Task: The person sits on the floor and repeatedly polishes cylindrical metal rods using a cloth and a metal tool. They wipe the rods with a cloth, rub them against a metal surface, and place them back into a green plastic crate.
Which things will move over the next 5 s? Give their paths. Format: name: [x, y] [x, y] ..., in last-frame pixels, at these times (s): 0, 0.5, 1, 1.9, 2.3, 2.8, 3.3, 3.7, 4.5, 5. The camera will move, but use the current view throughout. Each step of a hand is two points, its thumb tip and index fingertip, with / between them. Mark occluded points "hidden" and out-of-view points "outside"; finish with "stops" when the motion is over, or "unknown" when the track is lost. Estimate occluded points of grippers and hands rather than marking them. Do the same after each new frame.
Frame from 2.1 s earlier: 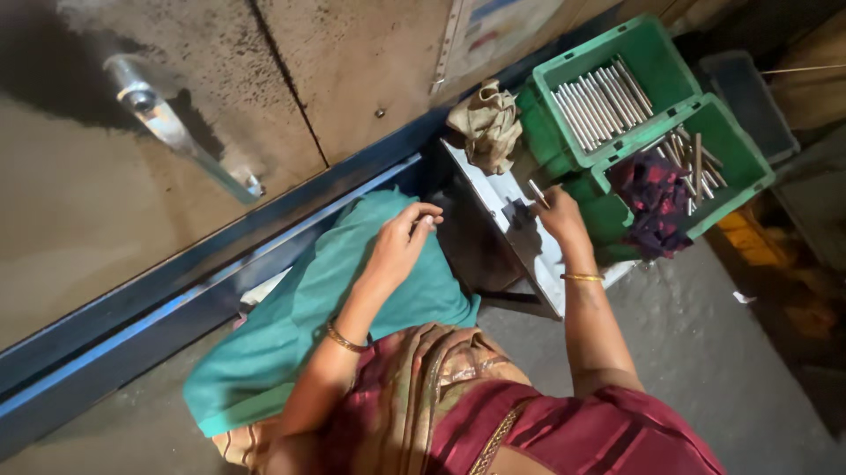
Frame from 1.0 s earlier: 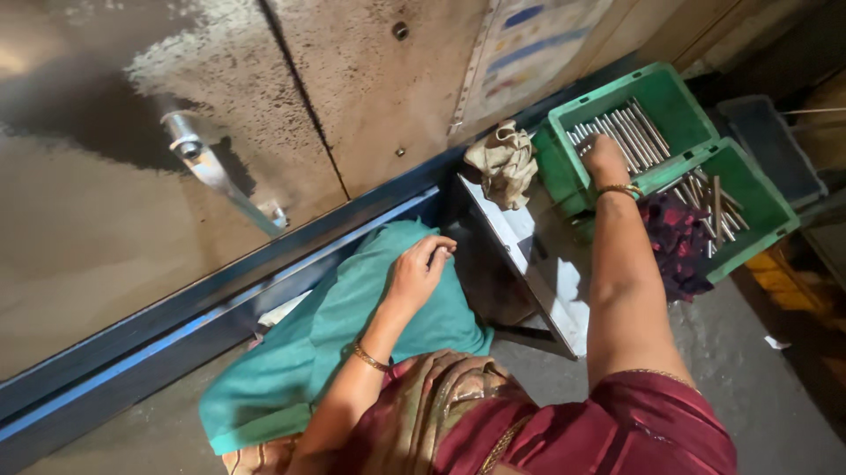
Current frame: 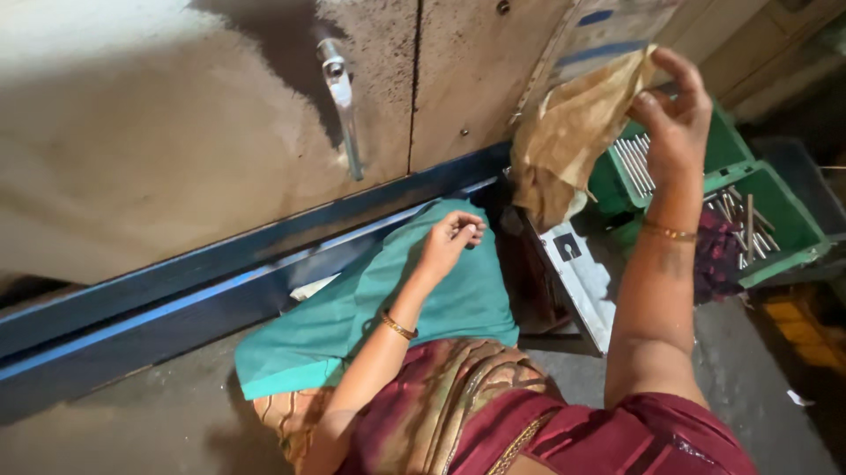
beige cloth rag: [571, 135] [406, 291] [379, 254] [332, 252] [325, 264] [323, 277] [265, 283] [341, 294] [315, 273] [381, 265]
left hand: [473, 225]/[479, 220] [362, 242]/[392, 222] [382, 254]/[393, 234] [325, 246]/[349, 212] [305, 253]/[343, 215] [303, 225]/[340, 222] [243, 235]/[303, 238] [352, 276]/[340, 230] [357, 263]/[350, 228] [394, 270]/[391, 252]
right hand: [636, 100]/[654, 55] [472, 301]/[453, 210] [372, 238]/[346, 243] [319, 293]/[322, 224] [317, 284]/[323, 234] [317, 295]/[317, 256] [435, 237]/[360, 208] [392, 334]/[353, 227] [409, 244]/[358, 196] [371, 308]/[360, 264]

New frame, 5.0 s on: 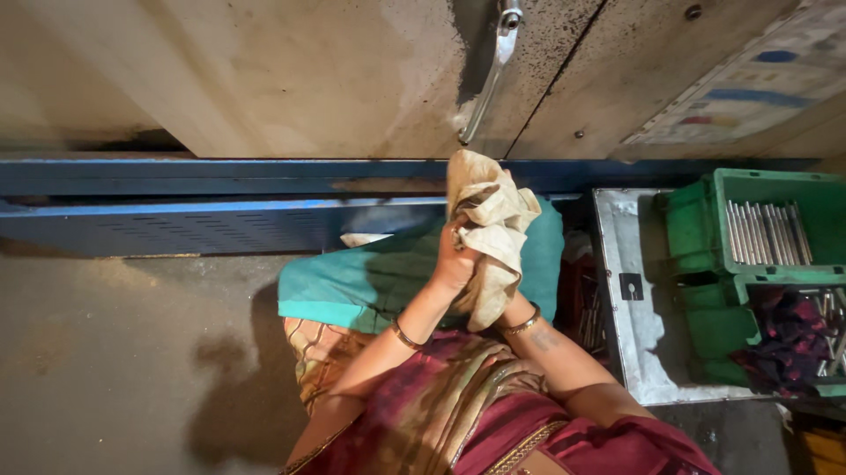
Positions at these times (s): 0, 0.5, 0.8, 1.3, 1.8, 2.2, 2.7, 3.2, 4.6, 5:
beige cloth rag: [489, 227] [421, 246] [461, 232] [604, 212] [641, 185] [638, 197] stops
dark purple cloth with red flowers: [784, 340] [784, 340] [784, 340] [784, 340] [784, 340] [787, 335] [718, 245] [538, 258] [481, 247] [478, 259]
left hand: [488, 240]/[490, 223] [434, 244]/[432, 219] [477, 222]/[470, 183] [522, 237]/[536, 209] [550, 229]/[561, 213] [581, 246]/[591, 236] [599, 276]/[614, 246] [574, 254]/[579, 242] [496, 232]/[491, 213] [492, 239]/[486, 230]
right hand: [460, 264]/[465, 221] [504, 200]/[481, 184] [528, 209]/[463, 203] [650, 170]/[629, 167] [615, 206]/[620, 190] [805, 264]/[841, 261] [767, 261]/[789, 255] [804, 294]/[808, 287] [490, 216]/[493, 208] [525, 200]/[533, 184]

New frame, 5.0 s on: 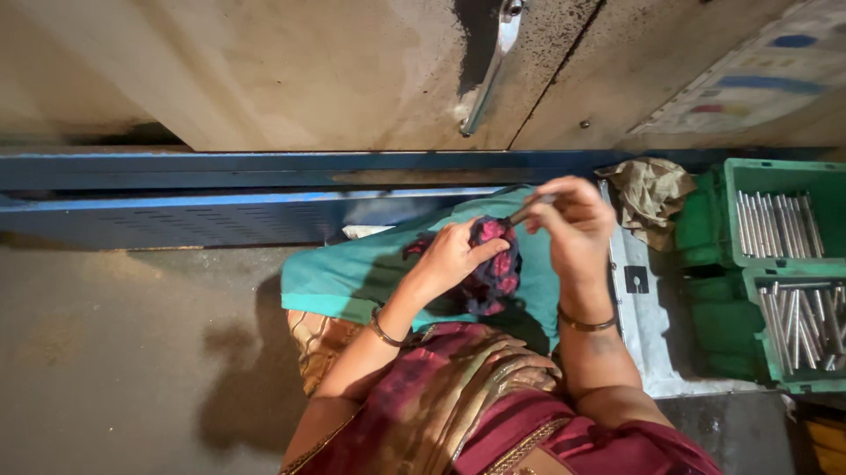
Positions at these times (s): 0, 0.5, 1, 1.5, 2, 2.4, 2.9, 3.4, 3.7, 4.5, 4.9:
dark purple cloth with red flowers: [486, 264] [455, 230] [480, 253] [481, 238] [491, 244] [517, 243] [549, 239] outside outside stops
dull steel rod: [518, 216] [440, 197] [470, 214] [471, 207] [479, 224] [503, 229] [524, 235] [476, 191] [497, 190] [487, 184] [477, 187]
left hand: [501, 246]/[494, 236] [430, 197]/[466, 204] [482, 217]/[483, 192] [475, 210]/[477, 213] [480, 216]/[485, 223] [461, 221]/[474, 227] [501, 219]/[504, 223] [428, 174]/[438, 177] [447, 175]/[458, 177] [408, 182]/[429, 179] [439, 197]/[453, 191]
right hand: [536, 207]/[545, 191] [473, 239]/[481, 234] [498, 219]/[462, 208] [475, 245]/[479, 228] [489, 258]/[512, 241] [508, 254]/[525, 234] [543, 259]/[561, 244] outside [691, 213]/[688, 190] [565, 172]/[548, 170] [518, 161]/[501, 162]

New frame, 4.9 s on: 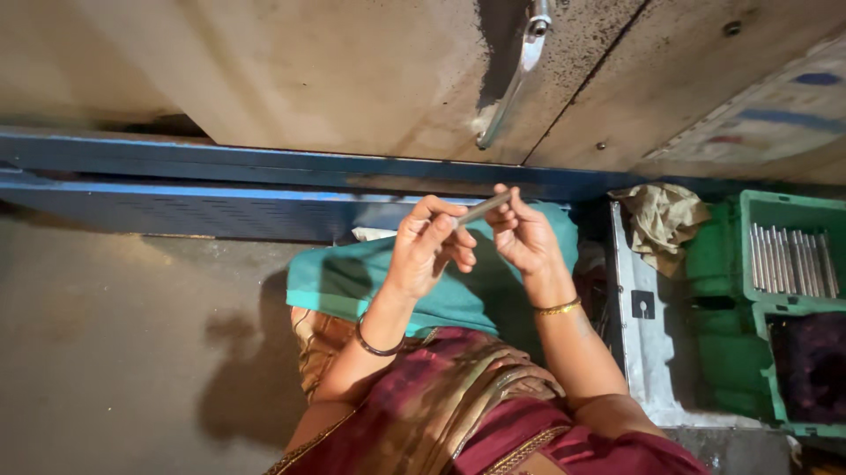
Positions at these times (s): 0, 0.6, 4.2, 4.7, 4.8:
dull steel rod: [478, 211] [487, 205] outside outside outside
right hand: [519, 190]/[503, 190] [530, 178]/[507, 180] outside outside outside

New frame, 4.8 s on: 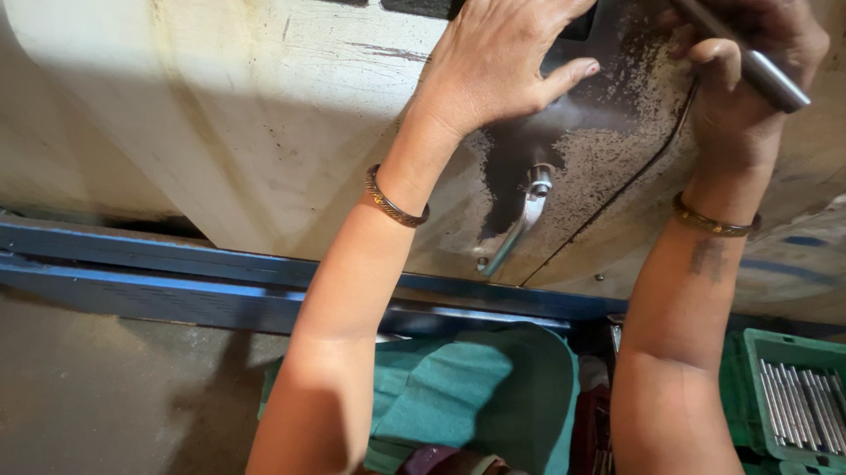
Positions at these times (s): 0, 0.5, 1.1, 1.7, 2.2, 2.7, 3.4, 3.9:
dull steel rod: [738, 47] [703, 57] [678, 48] [683, 17] [651, 45] [651, 30] [689, 59] [655, 69]
left hand: [588, 69]/outside [590, 67]/outside [585, 49]/[569, 25] [583, 29]/outside [568, 14]/outside unknown
right hand: [698, 57]/outside [682, 76]/[667, 30] [713, 89]/[680, 13] [835, 22]/[742, 10] [600, 31]/[604, 2] [612, 6]/outside [664, 30]/[684, 3] [623, 41]/[658, 6]

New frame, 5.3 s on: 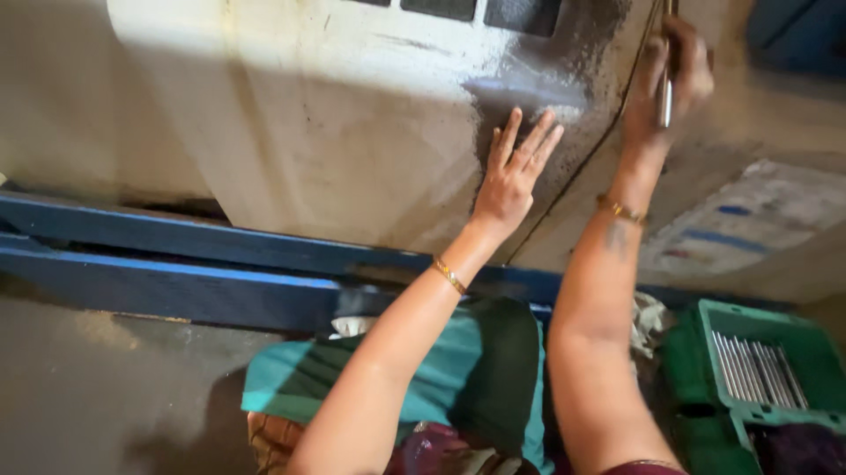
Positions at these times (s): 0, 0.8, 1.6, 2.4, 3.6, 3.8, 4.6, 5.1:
dull steel rod: [668, 59] [581, 162] [582, 167] [621, 152] [592, 141] stops
left hand: [517, 169]/[560, 129] [497, 192]/[514, 132] [488, 188]/[514, 136] [490, 185]/[526, 146] [498, 179]/[528, 151] stops
right hand: [658, 41]/[669, 25] [603, 151]/[568, 137] [594, 153]/[566, 138] [635, 142]/[627, 120] [591, 135]/[594, 114] stops

